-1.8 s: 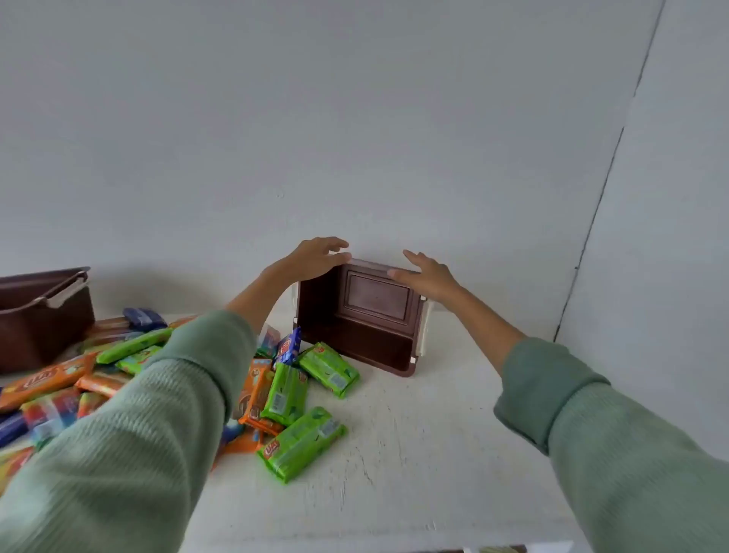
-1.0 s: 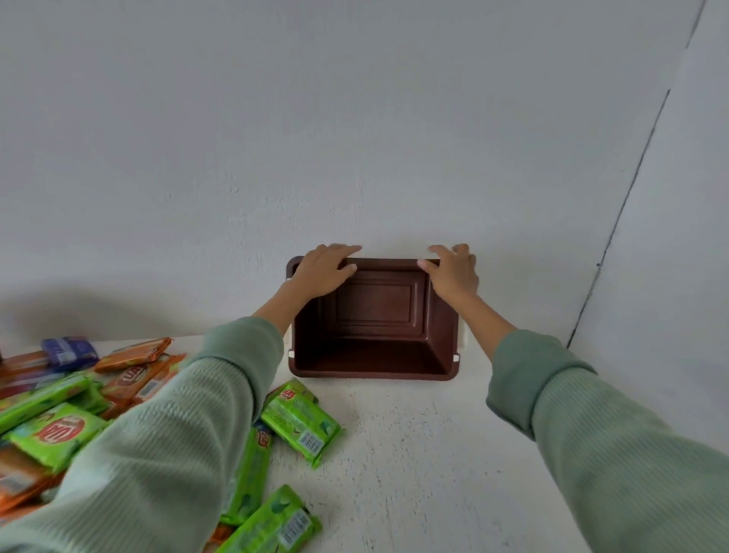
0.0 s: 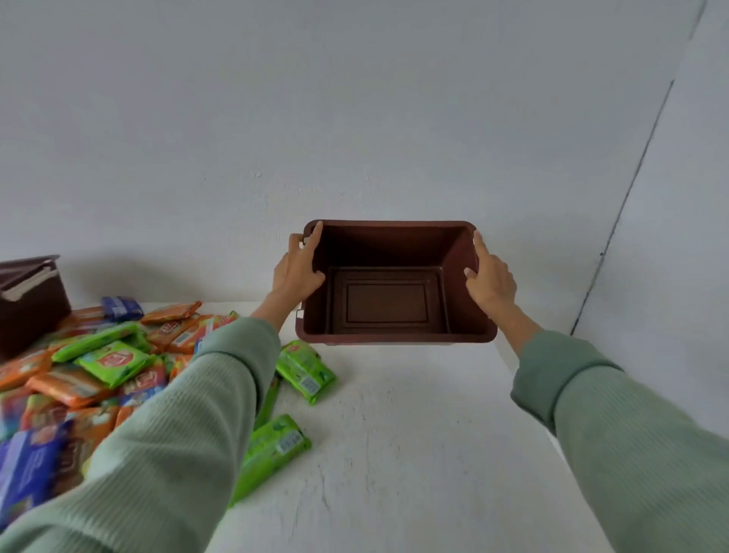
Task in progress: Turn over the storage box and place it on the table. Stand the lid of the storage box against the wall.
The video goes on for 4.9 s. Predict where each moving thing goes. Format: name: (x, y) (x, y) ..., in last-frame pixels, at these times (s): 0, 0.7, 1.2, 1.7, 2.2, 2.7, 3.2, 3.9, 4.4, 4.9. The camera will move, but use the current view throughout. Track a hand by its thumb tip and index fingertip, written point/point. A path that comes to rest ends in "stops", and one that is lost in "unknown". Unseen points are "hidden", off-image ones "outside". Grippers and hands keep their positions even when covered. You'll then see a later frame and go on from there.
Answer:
brown storage box: (395, 283) (411, 428) (420, 438) (421, 422) stops
gray box lid: hidden hidden outside outside outside outside outside outside (114, 251) (344, 234)
left hand: (316, 273)/(317, 221) (318, 397)/(307, 336) (318, 406)/(304, 354) (207, 362)/(200, 326) outside outside outside outside (26, 236)/(17, 197) (309, 222)/(281, 182)
right hand: (471, 268)/(481, 229) (523, 378)/(523, 353) (544, 391)/(524, 376) (357, 310)/(363, 286) outside outside outside outside (89, 209)/(125, 163) (363, 204)/(390, 160)

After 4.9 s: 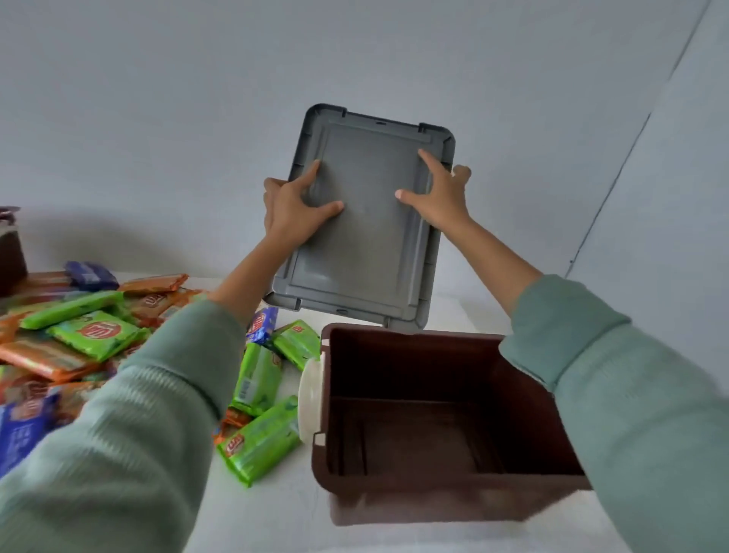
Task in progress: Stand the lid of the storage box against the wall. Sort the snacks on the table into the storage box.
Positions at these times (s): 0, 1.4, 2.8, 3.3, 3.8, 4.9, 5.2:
gray box lid: (361, 217) (401, 244) stops
green snack packet: (71, 309) (71, 309) (71, 309) (71, 309) (79, 309) (404, 373) (389, 402)
green snack packet: (97, 333) (97, 333) (97, 333) (97, 333) (104, 335) (474, 370) (435, 408)
left hand: (343, 200)/(315, 156) (390, 247)/(372, 202) (112, 240)/(82, 202) (60, 319)/(68, 304) (94, 326)/(84, 302) (433, 394)/(442, 353) (402, 416)/(418, 371)
right hand: (397, 188)/(424, 148) (424, 234)/(441, 206) (211, 224)/(225, 179) (79, 352)/(100, 309) (93, 351)/(103, 307) (476, 393)/(442, 344) (452, 413)/(426, 381)

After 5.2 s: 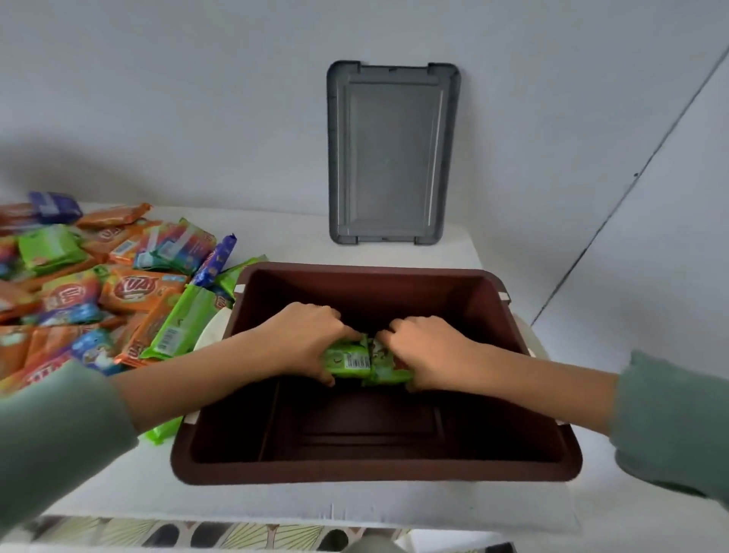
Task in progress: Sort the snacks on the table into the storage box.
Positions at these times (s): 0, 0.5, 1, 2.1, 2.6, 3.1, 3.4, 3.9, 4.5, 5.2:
green snack packet: (399, 364) (398, 361) (414, 368) stops
rainbow snack packet: (186, 245) (186, 245) (186, 245) (140, 248) (135, 250) (177, 174) (267, 234) (330, 355) (333, 361) (321, 364)
blue snack packet: (215, 261) (215, 261) (215, 261) (235, 250) (246, 245) (266, 174) (375, 235) (405, 358) (399, 362) (398, 362)
left hand: (342, 377)/(375, 323) (319, 377)/(360, 330) (322, 284)/(337, 265) (136, 235)/(160, 216) (153, 261)/(167, 222) (205, 186)/(223, 145) (295, 264)/(330, 207) (339, 379)/(377, 319) (334, 371)/(365, 318) (148, 186)/(150, 171)
right hand: (407, 376)/(385, 335) (415, 363)/(382, 329) (343, 298)/(332, 263) (241, 242)/(229, 223) (237, 262)/(233, 223) (261, 202)/(237, 148) (374, 279)/(330, 208) (428, 366)/(370, 332) (440, 409)/(393, 356) (195, 203)/(178, 162)

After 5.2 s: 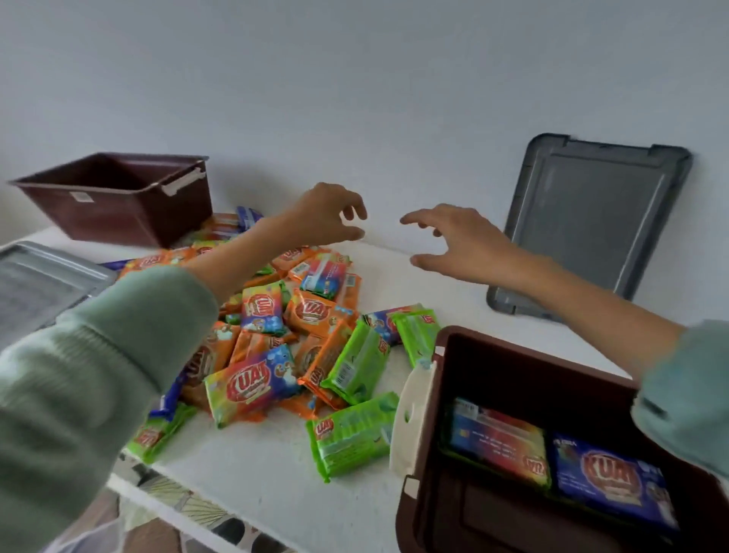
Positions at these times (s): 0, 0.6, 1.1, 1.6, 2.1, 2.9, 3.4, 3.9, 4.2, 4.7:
green snack packet: (249, 262) (251, 268) (261, 242) (455, 210) (508, 433) (503, 439) stops
rainbow snack packet: (325, 275) (319, 277) (344, 243) (567, 255) (644, 477) (624, 476) (643, 494) stops
rainbow snack packet: (262, 308) (262, 308) (262, 308) (262, 308) (262, 308) (262, 308) (262, 308) (270, 311) (268, 313) (289, 252)
orange snack packet: (319, 312) (319, 312) (319, 312) (319, 312) (319, 312) (319, 312) (319, 312) (313, 309) (314, 311) (363, 241)
left hand: (363, 231)/(364, 217) (281, 249)/(241, 232) (291, 235)/(280, 218) (485, 221)/(508, 178) (496, 460)/(562, 439) (513, 474)/(551, 426) (404, 265)/(412, 254) (287, 296)/(262, 284) (291, 301)/(271, 286) (319, 244)/(315, 219)
right hand: (408, 257)/(398, 216) (298, 273)/(321, 259) (319, 249)/(326, 216) (531, 267)/(515, 192) (631, 512)/(568, 412) (583, 482)/(550, 410) (432, 301)/(416, 264) (296, 330)/(292, 280) (295, 330)/(299, 294) (336, 256)/(349, 209)

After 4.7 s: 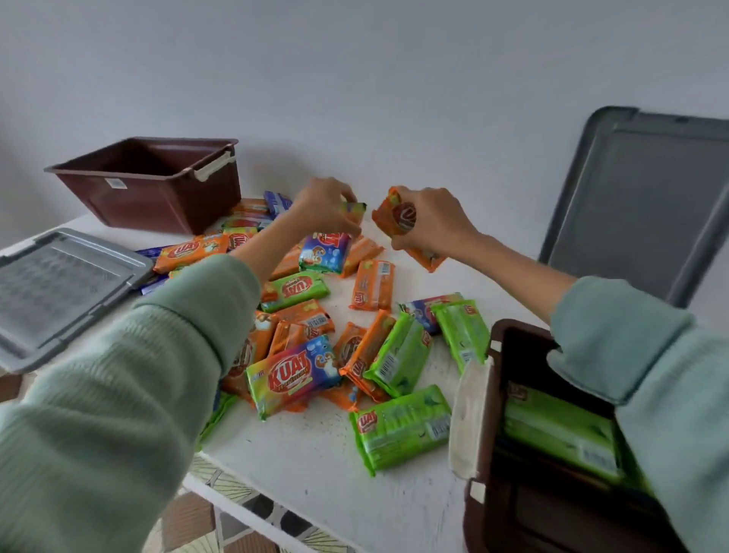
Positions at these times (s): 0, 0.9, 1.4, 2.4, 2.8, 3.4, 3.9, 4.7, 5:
rainbow snack packet: (330, 239) (602, 428) (575, 432) (586, 445) stops
orange snack packet: (410, 228) (722, 467) (696, 473) stops
orange snack packet: (244, 279) (244, 279) (244, 279) (244, 279) (249, 285) (244, 286) (267, 264) (617, 414) (604, 441)
green snack packet: (294, 290) (294, 290) (294, 290) (294, 290) (296, 289) (299, 291) (323, 246) (688, 393) (691, 423)
left hand: (361, 232)/(356, 204) (602, 454)/(688, 447) (589, 455)/(647, 430) (332, 234)/(333, 224) (282, 270)/(251, 238) (272, 280)/(255, 259) (287, 257)/(278, 243) (656, 471)/(674, 423) (604, 479)/(670, 464)
right hand: (382, 244)/(394, 194) (721, 513)/(665, 404) (698, 496)/(653, 411) (402, 265)/(380, 226) (282, 295)/(274, 261) (292, 304)/(273, 272) (322, 267)/(315, 227) outside/(711, 371) outside/(709, 396)

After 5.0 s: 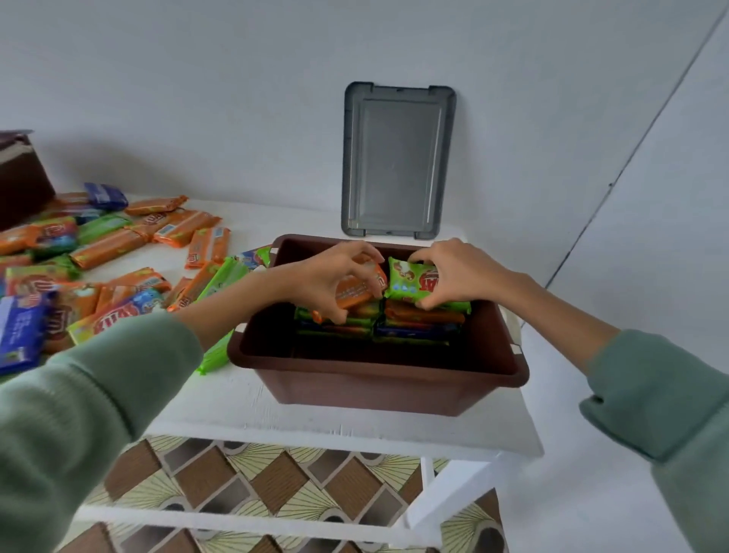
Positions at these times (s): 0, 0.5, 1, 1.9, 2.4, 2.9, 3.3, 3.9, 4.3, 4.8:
green snack packet: (427, 285) (417, 294) stops
blue snack packet: (20, 332) (20, 332) (20, 332) (20, 332) (20, 332) (9, 327) (6, 317) (223, 211) (341, 332) (347, 361)
rainbow snack packet: (114, 317) (114, 317) (114, 317) (114, 317) (114, 317) (114, 331) (93, 316) (341, 219) (423, 350) (402, 374)
left hand: (347, 315)/(380, 295) (342, 305)/(374, 277) (367, 300)/(380, 275) (361, 289)/(362, 270) (60, 254)/(52, 237) (49, 334)/outside (42, 320)/outside (230, 240)/(247, 177) (333, 356)/(374, 321) (295, 409)/(331, 365)
right hand: (414, 304)/(405, 253) (400, 312)/(398, 263) (393, 309)/(390, 265) (386, 301)/(384, 255) (138, 262)/(129, 216) (120, 358)/(70, 317) (92, 340)/(44, 289) (303, 252)/(296, 182) (398, 369)/(376, 319) (415, 368)/(411, 362)

